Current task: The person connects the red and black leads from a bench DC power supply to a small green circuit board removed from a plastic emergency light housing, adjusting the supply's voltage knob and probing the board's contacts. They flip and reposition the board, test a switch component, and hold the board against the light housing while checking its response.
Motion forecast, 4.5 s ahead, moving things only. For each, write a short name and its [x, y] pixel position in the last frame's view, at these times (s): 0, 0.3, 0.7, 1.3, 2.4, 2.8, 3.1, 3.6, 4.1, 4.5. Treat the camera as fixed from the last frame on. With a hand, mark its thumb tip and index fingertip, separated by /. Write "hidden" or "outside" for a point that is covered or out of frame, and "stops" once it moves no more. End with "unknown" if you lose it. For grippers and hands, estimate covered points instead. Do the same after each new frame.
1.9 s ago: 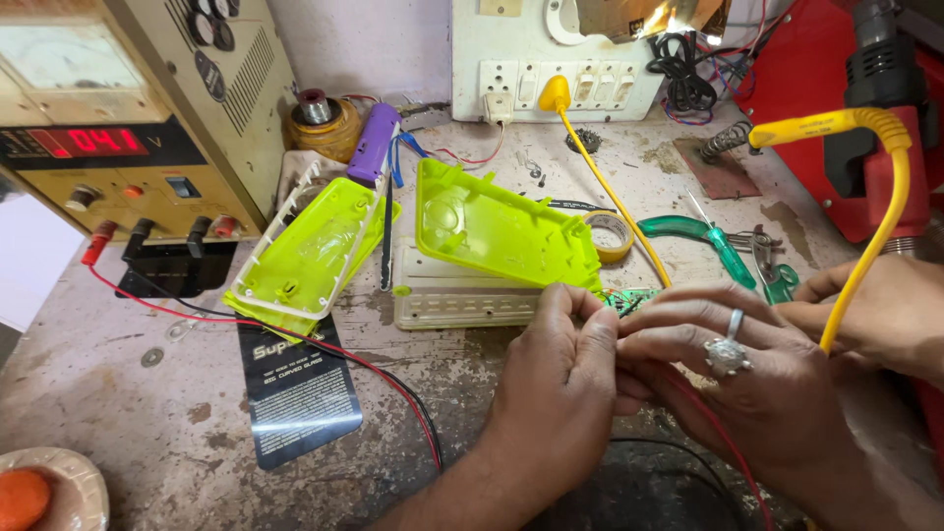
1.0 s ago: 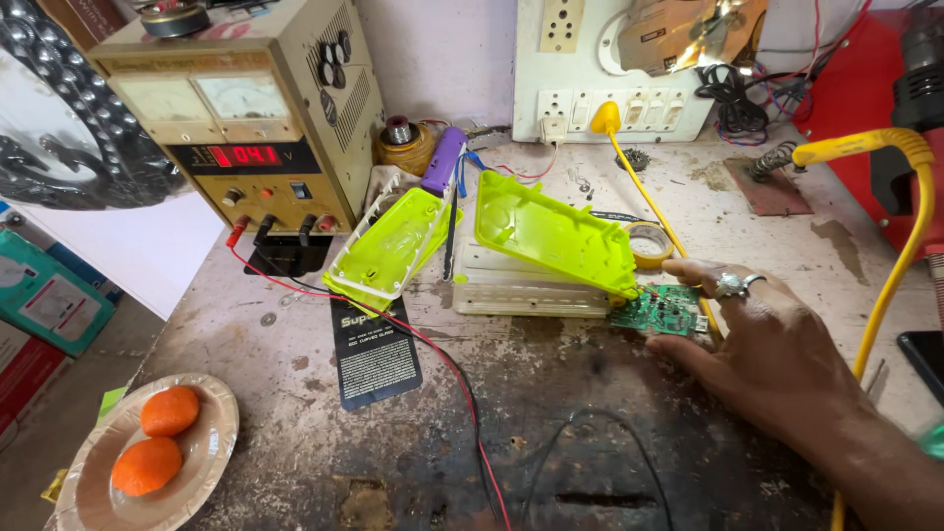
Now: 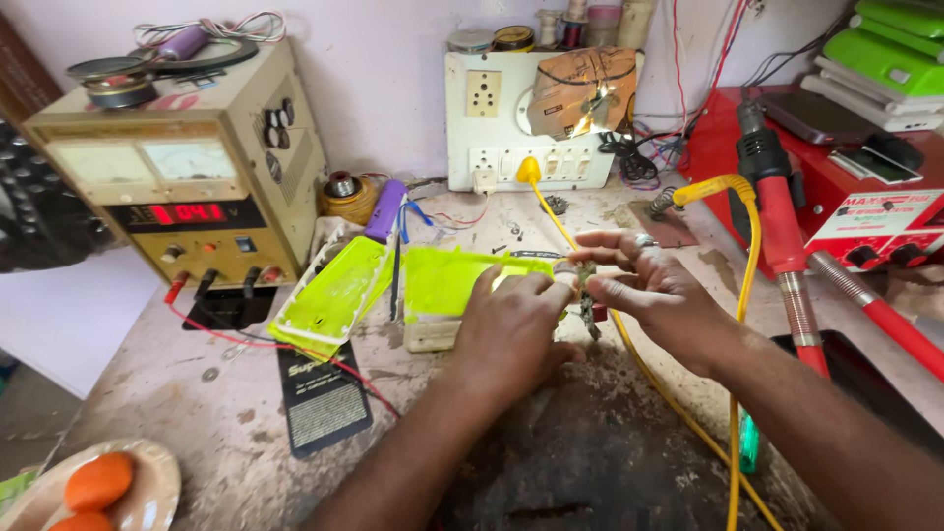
small green circuit board: [586, 299] [579, 315] [576, 319] [563, 321] [563, 331] [562, 329] [563, 330] [571, 330] [564, 321] [565, 320]
green light housing with white panel: [465, 288] [454, 292] [440, 284] stops
left hand: [576, 360]/[557, 303] [560, 340]/[557, 322] [546, 334]/[560, 305] [545, 345]/[551, 282] [531, 313]/[553, 284] [536, 307]/[555, 282] [535, 309]/[556, 283] [539, 311]/[559, 283] [543, 303]/[547, 278] [546, 304]/[550, 278]
right hand: [591, 284]/[577, 245] [599, 324]/[572, 265] [602, 363]/[576, 291] [606, 345]/[579, 313] [605, 324]/[590, 325] [606, 324]/[586, 323] [608, 319]/[590, 326] [613, 315]/[594, 322] [616, 319]/[599, 313] [615, 318]/[598, 311]

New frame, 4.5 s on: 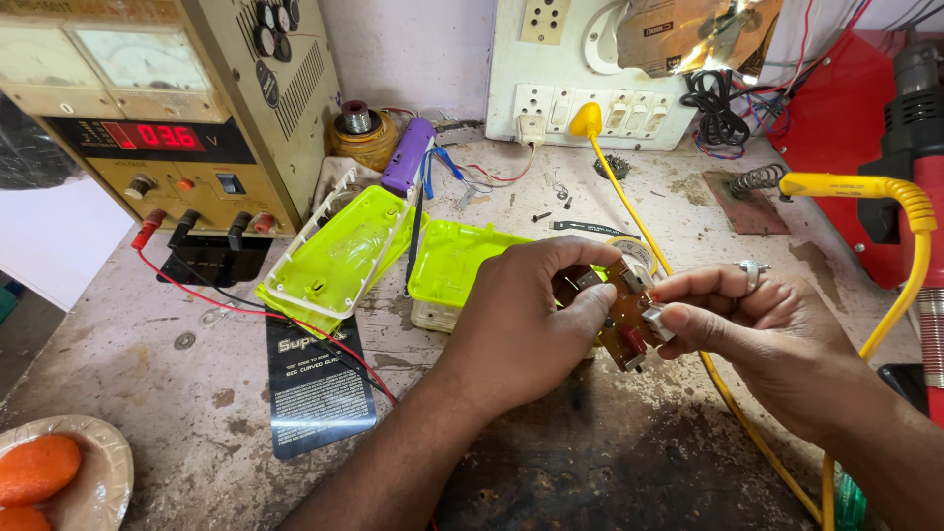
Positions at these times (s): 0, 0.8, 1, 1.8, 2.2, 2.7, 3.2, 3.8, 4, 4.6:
small green circuit board: [621, 314] [660, 314] [664, 320] [571, 344] [520, 357] [520, 357] [520, 357] [520, 357] [520, 357] [522, 277]
green light housing with white panel: [463, 263] [463, 263] [463, 263] [517, 267] [532, 259] [597, 274] [583, 261] [626, 297] [622, 288] [638, 280]
yellow tape roll: [631, 254] [631, 254] [631, 254] [631, 254] [631, 254] [631, 254] [690, 243] [760, 270] hidden hidden
left hand: [603, 295]/[609, 261] [641, 287]/[639, 241] [604, 316]/[623, 263] [650, 352]/[532, 284] [586, 336]/[554, 292] [574, 329]/[539, 285] [505, 289]/[506, 282] [545, 310]/[544, 296] [561, 304]/[534, 248] [516, 305]/[501, 240]
right hand: [678, 314]/[655, 302] [644, 357]/[646, 255] [648, 375]/[656, 298] [643, 370]/[613, 351] [635, 297]/[619, 266] [670, 296]/[669, 283] [665, 265]/[680, 258] [744, 237]/[731, 230] [698, 267]/[677, 269] [701, 257]/[702, 278]

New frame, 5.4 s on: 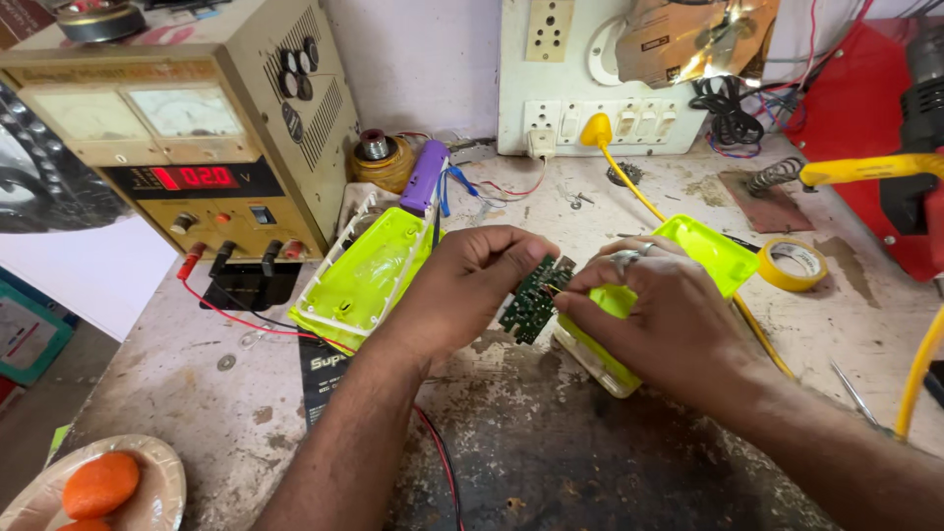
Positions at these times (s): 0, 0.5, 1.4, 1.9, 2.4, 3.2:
small green circuit board: [537, 298] [537, 316] [540, 318] [536, 316] stops
left hand: [537, 251]/[551, 262] [565, 251]/[551, 277] [573, 252]/[560, 276] [561, 298]/[563, 260] [537, 308]/[564, 235] [536, 273]/[559, 234]
right hand: [558, 305]/[575, 291] [579, 312]/[585, 299] [579, 324]/[591, 307] [579, 327]/[589, 310] [581, 324]/[587, 308] [573, 316]/[583, 294]

